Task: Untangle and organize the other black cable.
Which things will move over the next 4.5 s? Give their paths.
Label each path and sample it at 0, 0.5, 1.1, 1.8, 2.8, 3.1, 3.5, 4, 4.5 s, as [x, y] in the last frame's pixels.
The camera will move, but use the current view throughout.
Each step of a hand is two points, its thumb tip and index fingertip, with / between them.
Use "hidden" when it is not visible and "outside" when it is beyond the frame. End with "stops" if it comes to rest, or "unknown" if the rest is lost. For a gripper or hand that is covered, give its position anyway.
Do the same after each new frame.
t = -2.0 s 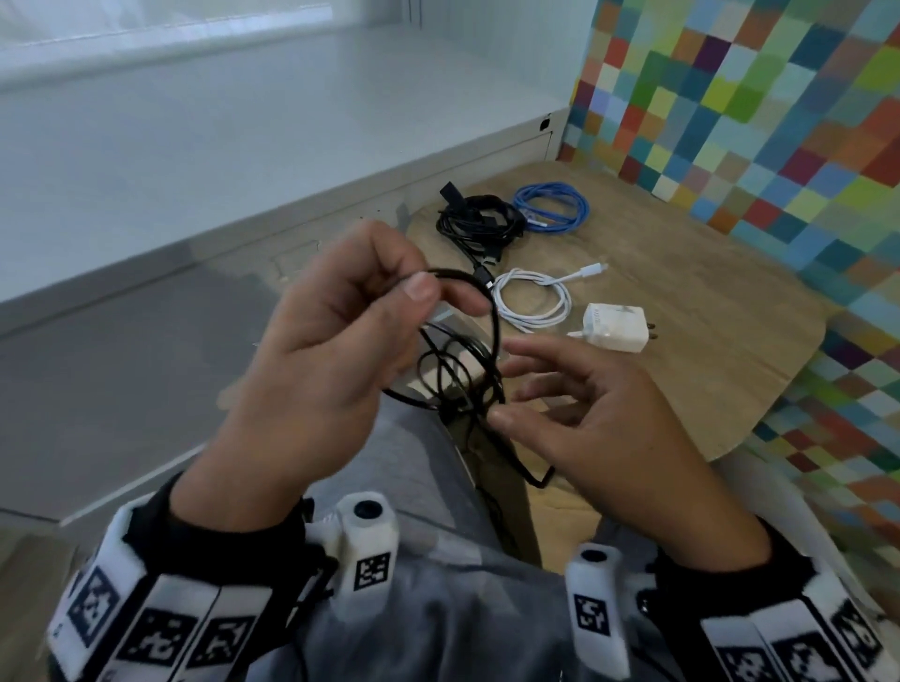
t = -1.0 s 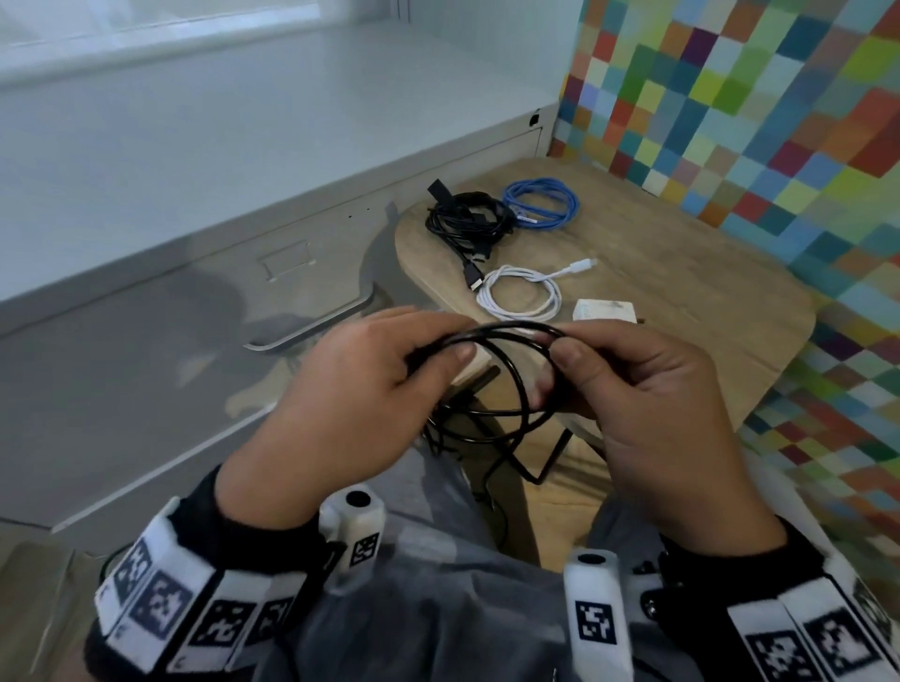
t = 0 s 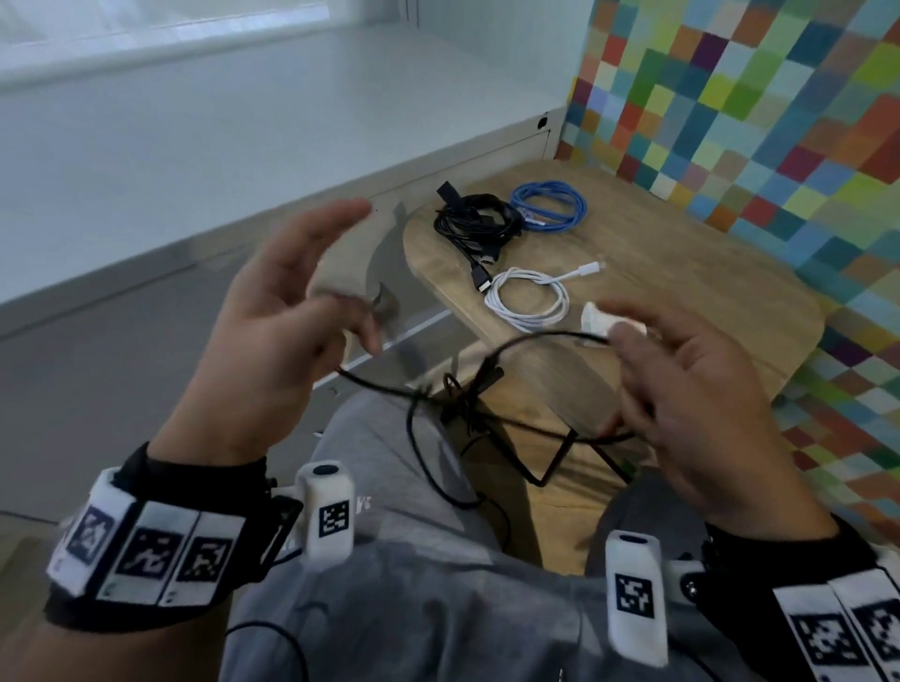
long thin black cable: [471, 401] [487, 400] [482, 362] [591, 381] [600, 385] [624, 377] [597, 388] [632, 373] [565, 413]
left hand: [368, 316]/[369, 229] [495, 386]/[480, 348] [476, 317]/[488, 354] [494, 381]/[491, 402] [523, 381]/[540, 355] [448, 341]/[456, 371] [515, 341]/[537, 328] [333, 232]/[352, 298] [510, 442]/[495, 381]
right hand: [605, 338]/[586, 316] [600, 338]/[592, 359] [511, 426]/[505, 361] [680, 294]/[626, 334] [565, 353]/[531, 350] [661, 317]/[630, 307] [491, 396]/[497, 437] [668, 303]/[592, 296] [568, 320]/[537, 373]

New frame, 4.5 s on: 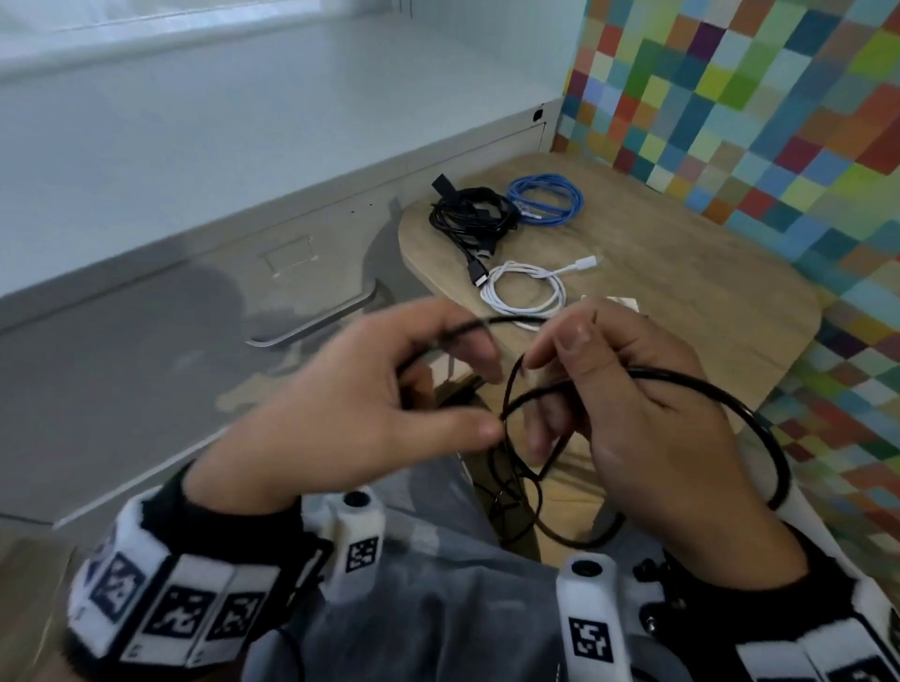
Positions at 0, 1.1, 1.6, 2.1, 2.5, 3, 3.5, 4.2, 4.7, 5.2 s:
long thin black cable: [562, 408] [432, 303] [432, 359] [497, 432] [477, 415] [446, 395] [455, 362] [450, 397] [473, 397] [533, 398]
left hand: [507, 437]/[492, 376] [311, 216]/[365, 200] [205, 202]/[234, 180] [491, 464]/[485, 410] [470, 367]/[445, 374] [364, 300]/[377, 305] [330, 266]/[310, 298] [319, 327]/[361, 322] [446, 423]/[496, 397] [495, 419]/[489, 420]
right hand: [565, 313]/[535, 368] [461, 470]/[448, 469] [537, 376]/[512, 350] [520, 399]/[515, 379] [502, 389]/[496, 375] [516, 402]/[507, 366] [700, 325]/[667, 327] [645, 314]/[564, 289] [677, 328]/[584, 283] [726, 310]/[671, 247]

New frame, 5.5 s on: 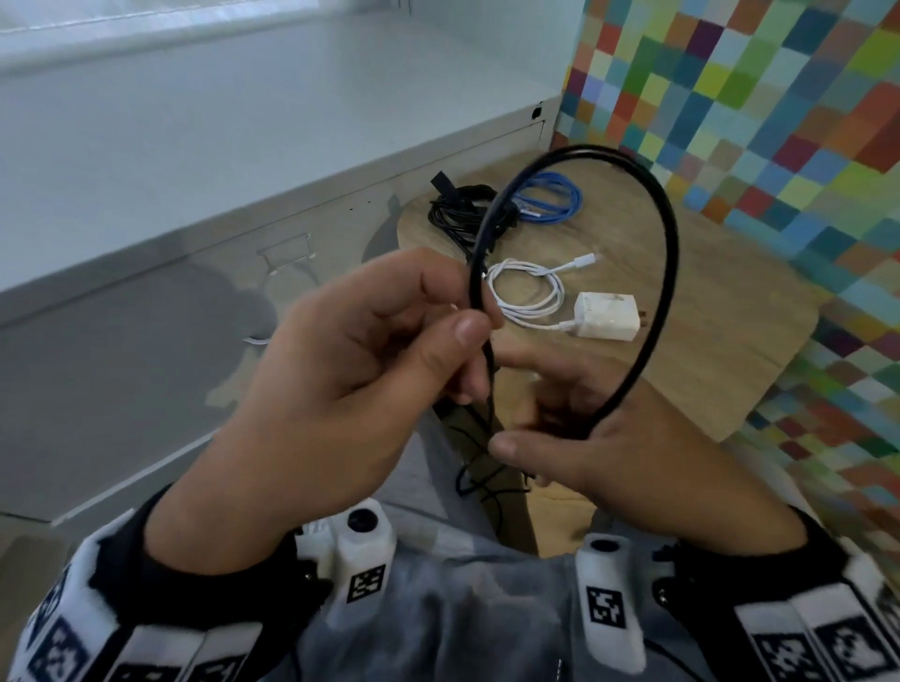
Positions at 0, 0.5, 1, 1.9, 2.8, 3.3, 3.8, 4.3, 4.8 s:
long thin black cable: [506, 337] [560, 374] [569, 404] [584, 401] [608, 394] [597, 370] [530, 364] [526, 369] [407, 359]
left hand: [473, 323]/[483, 332] [483, 405]/[486, 425] [516, 414]/[528, 295] [523, 409]/[562, 342] [484, 398]/[492, 401] [237, 200]/[266, 253] [232, 196]/[264, 254] [347, 235]/[352, 292] [316, 240]/[303, 288]
right hand: [494, 439]/[478, 376] [646, 305]/[601, 279] [529, 358]/[500, 382] [564, 326]/[534, 351] [658, 295]/[610, 289] [479, 427]/[454, 428] [449, 504]/[450, 376] [480, 441]/[520, 494] [520, 368]/[510, 355]

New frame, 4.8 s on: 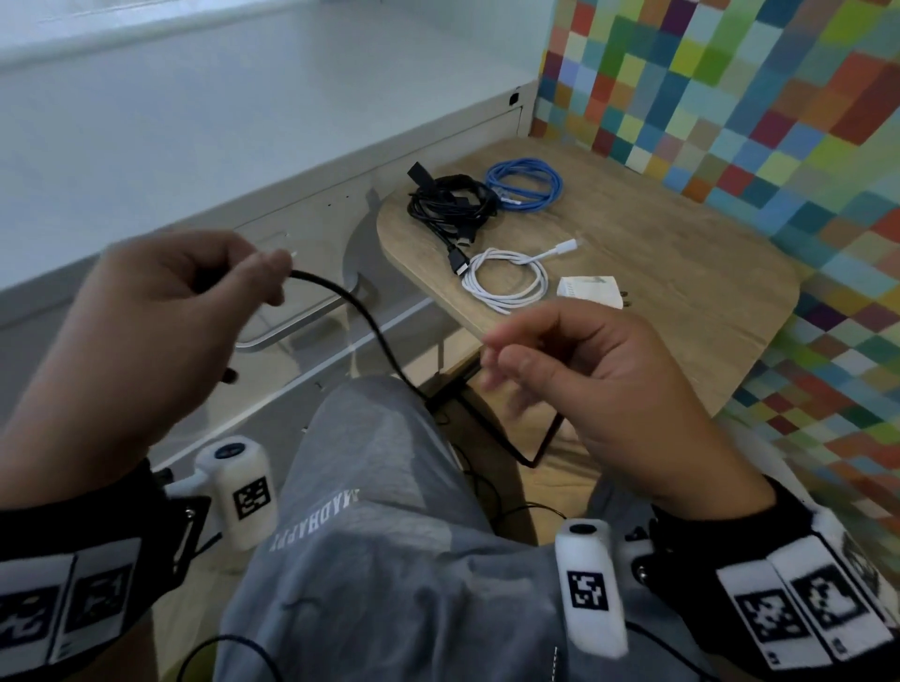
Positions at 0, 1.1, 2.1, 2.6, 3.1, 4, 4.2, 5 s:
long thin black cable: [387, 354] [452, 309] [366, 260] [467, 335] [417, 373] [465, 377] [459, 362] [440, 296]
left hand: [283, 236]/[276, 286] [443, 318]/[489, 303] [246, 196]/[246, 231] [495, 365]/[472, 398] [397, 336]/[372, 401] [421, 314]/[438, 380] [388, 286]/[383, 343] [448, 320]/[442, 367]
right hand: [502, 357]/[492, 344] [463, 408]/[412, 422] [558, 323]/[544, 337] [461, 421]/[449, 441] [526, 355]/[535, 331] [539, 341]/[516, 361] [517, 337]/[496, 345] [463, 412]/[447, 405]

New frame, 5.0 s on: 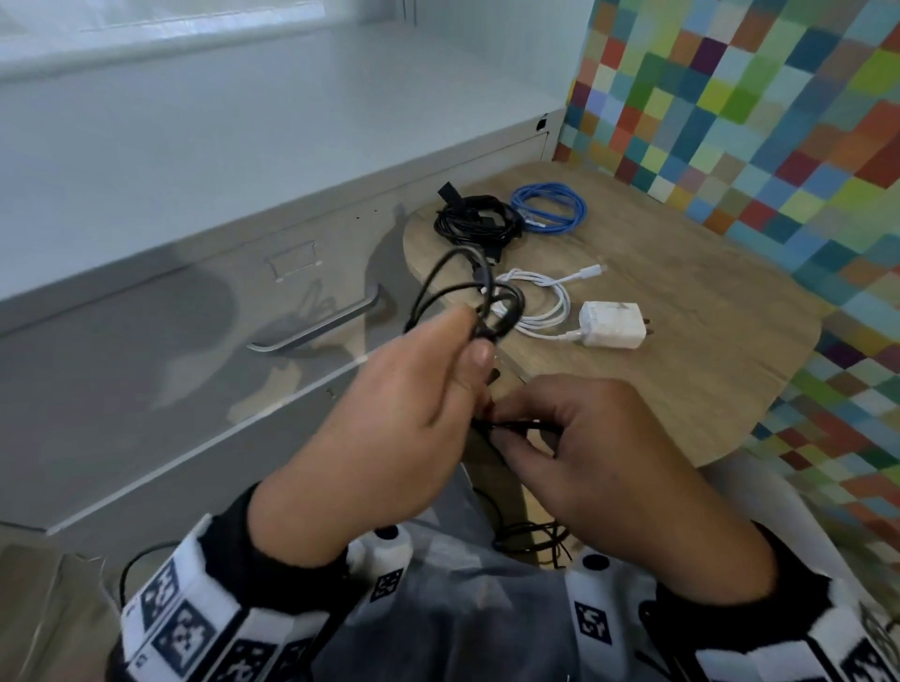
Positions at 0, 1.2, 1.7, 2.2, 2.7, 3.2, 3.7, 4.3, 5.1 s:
long thin black cable: [475, 316] [380, 287] [375, 287] [392, 291] [371, 285] [384, 286] [290, 228] [495, 353] [453, 351]
left hand: [486, 341]/[476, 387] [273, 230]/[276, 255] [289, 247]/[292, 266] [313, 259]/[327, 280] [306, 265]/[311, 284] [283, 226]/[282, 266] [94, 196]/[161, 245] [497, 353]/[489, 403] [388, 286]/[386, 325]
right hand: [489, 432]/[474, 423] [621, 341]/[592, 348] [580, 359]/[580, 361] [599, 325]/[621, 329] [682, 293]/[642, 321] [626, 328]/[617, 311] [590, 362]/[585, 385] [502, 441]/[492, 431] [620, 331]/[613, 322]

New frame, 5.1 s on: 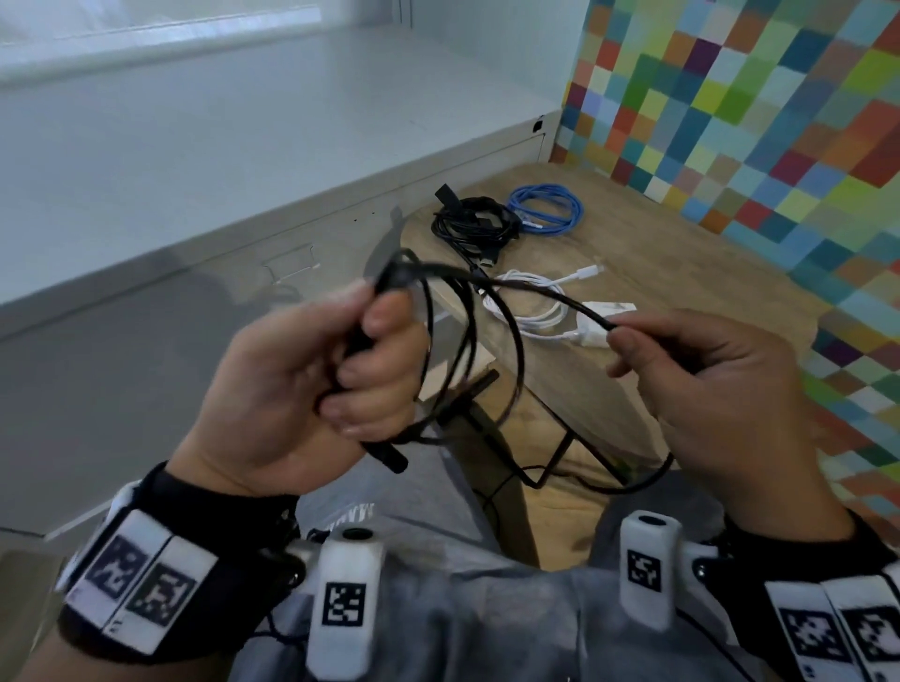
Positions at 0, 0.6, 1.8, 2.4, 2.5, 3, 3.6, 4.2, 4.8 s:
long thin black cable: [450, 352] [480, 317] [387, 268] [465, 332] [456, 342] [459, 362] [441, 287] [473, 376] [403, 291]
left hand: [385, 287]/[383, 326] [508, 358]/[538, 386] [279, 202]/[307, 297] [521, 370]/[484, 414] [511, 369]/[473, 418] [385, 286]/[380, 355] [442, 305]/[476, 355] [475, 370]/[446, 428] [309, 231]/[359, 292]
right hand: [617, 330]/[609, 322] [507, 429]/[485, 460] [551, 381]/[546, 388] [476, 438]/[473, 442] [489, 430]/[495, 429] [632, 320]/[630, 312] [503, 412]/[489, 410] [562, 378]/[563, 357] [542, 382]/[520, 359]

